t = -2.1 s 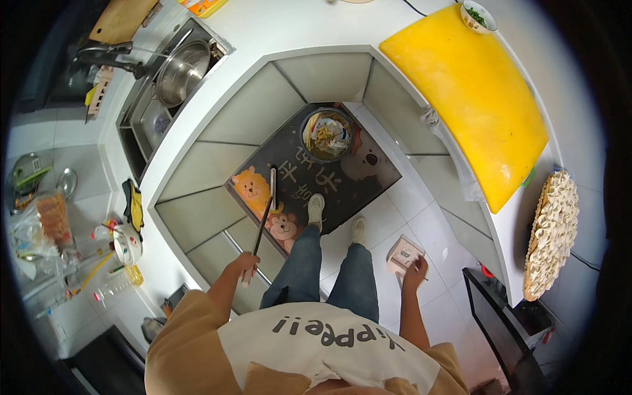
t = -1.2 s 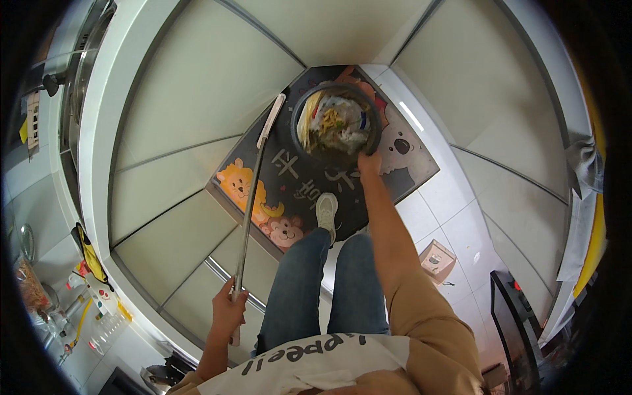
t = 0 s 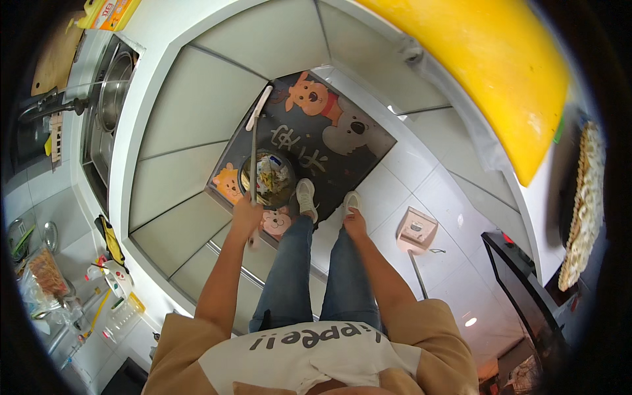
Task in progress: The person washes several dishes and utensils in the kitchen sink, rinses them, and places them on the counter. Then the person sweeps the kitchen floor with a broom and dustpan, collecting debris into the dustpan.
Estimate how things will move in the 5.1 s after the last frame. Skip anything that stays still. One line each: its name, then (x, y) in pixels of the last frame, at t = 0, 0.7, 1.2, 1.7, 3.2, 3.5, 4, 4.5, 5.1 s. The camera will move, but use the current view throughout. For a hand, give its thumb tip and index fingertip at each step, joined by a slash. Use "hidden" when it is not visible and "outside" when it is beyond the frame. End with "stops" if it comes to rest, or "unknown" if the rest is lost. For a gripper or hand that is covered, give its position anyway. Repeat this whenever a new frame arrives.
long-handled pink broom: (254, 153) (300, 145) (351, 194) (336, 198) (355, 219) (316, 183) (335, 186) (332, 160) (403, 228)
left hand: (260, 207)/(255, 195) (295, 200)/(289, 181) (312, 255)/(309, 231) (314, 257)/(308, 233) (328, 275)/(328, 252) (306, 251)/(298, 226) (321, 248)/(317, 225) (314, 219)/(311, 198) (352, 269)/(362, 244)
right hand: (344, 218)/(349, 207) (393, 274)/(397, 265) (391, 284)/(394, 275) (391, 293)/(393, 284) (394, 288)/(395, 279) (394, 283)/(395, 274) (399, 290)/(401, 282) (449, 328)/(467, 328) (423, 340)/(444, 341)

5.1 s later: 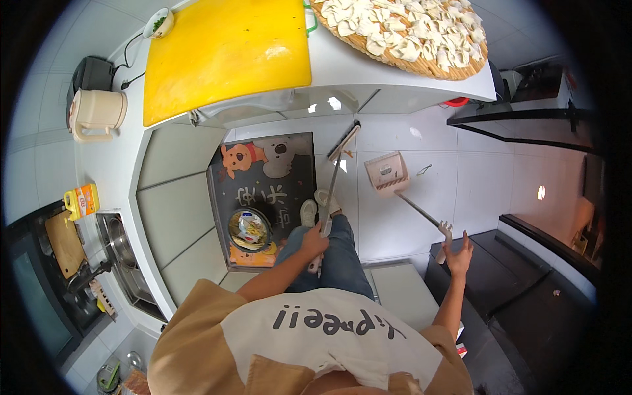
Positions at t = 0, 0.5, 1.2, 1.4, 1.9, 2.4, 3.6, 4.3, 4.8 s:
long-handled pink broom: (333, 183) (291, 164) (388, 186) (362, 179) (423, 204) (402, 180) (462, 172) (513, 179) (492, 185)
long-handled pink dustpan: (388, 174) (388, 172) (404, 207) (411, 216) (417, 221) (415, 216) (421, 222) (422, 220) (411, 216)
left hand: (322, 239)/(316, 217) (301, 204)/(294, 196) (365, 236)/(362, 218) (364, 223)/(359, 212) (409, 248)/(403, 236) (403, 215)/(397, 205) (442, 194)/(443, 180) (499, 178)/(497, 175) (483, 171)/(483, 168)
right hand: (445, 247)/(467, 232) (437, 245)/(452, 231) (438, 294)/(444, 283) (439, 297)/(445, 287) (440, 300)/(445, 291) (443, 300)/(447, 290) (437, 300)/(442, 294) (435, 289)/(438, 287) (430, 284)/(431, 285)

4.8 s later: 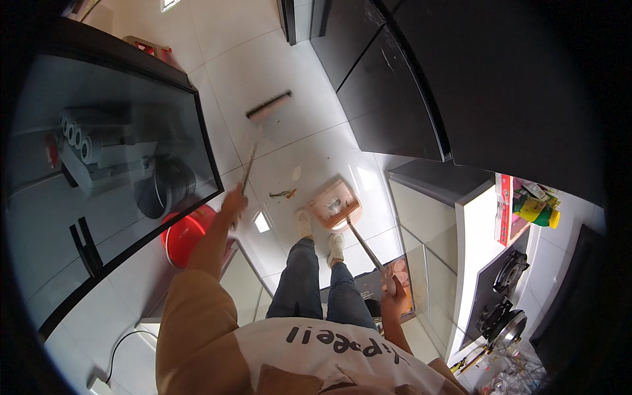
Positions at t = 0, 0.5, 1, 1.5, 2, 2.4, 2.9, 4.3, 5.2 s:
long-handled pink broom: (252, 156) (251, 178) (247, 139) (270, 125) (284, 203) (251, 223) (292, 263) (325, 250) (331, 261)
long-handled pink dustpan: (335, 204) (346, 208) (349, 208) (337, 207) (352, 221) (369, 232) (364, 240) (380, 245) (382, 249)
left hand: (243, 198)/(241, 187) (240, 228)/(235, 214) (237, 182)/(234, 170) (258, 172)/(258, 157) (245, 253)/(249, 234) (251, 277)/(246, 263) (295, 307)/(285, 292) (332, 286)/(326, 280) (338, 291)/(333, 286)
right hand: (387, 293)/(393, 276) (396, 298)/(401, 281) (391, 304)/(396, 288) (391, 301)/(395, 286) (400, 311)/(405, 296) (413, 295)/(412, 278) (416, 275)/(414, 259) (412, 278)/(412, 262) (416, 288)/(416, 273)

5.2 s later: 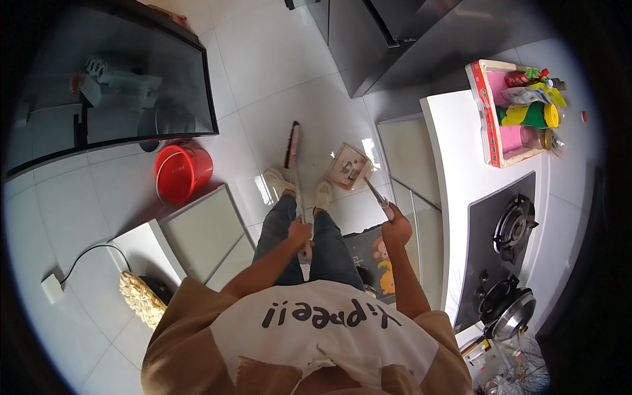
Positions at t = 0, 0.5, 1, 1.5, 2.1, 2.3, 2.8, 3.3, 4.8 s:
long-handled pink broom: (299, 186) (308, 168) (327, 204) (331, 183) (288, 130) (290, 142) (336, 184) (368, 212) (404, 239)
long-handled pink dustpan: (349, 168) (355, 175) (366, 187) (367, 188) (386, 236) (388, 273) (385, 328) (375, 345) (372, 352)
left hand: (304, 221)/(300, 217) (299, 212)/(295, 203) (296, 237)/(298, 219) (300, 214)/(302, 200) (245, 151)/(244, 145) (251, 144)/(245, 142) (303, 173)/(300, 170) (347, 198)/(346, 192) (397, 221)/(396, 214)
right hand: (390, 222)/(391, 203) (397, 238)/(400, 222) (393, 253)/(399, 240) (371, 255)/(375, 247) (345, 317)/(342, 316) (326, 338)/(324, 336) (316, 361)/(322, 358) (294, 374)/(301, 372) (303, 321)/(323, 327)

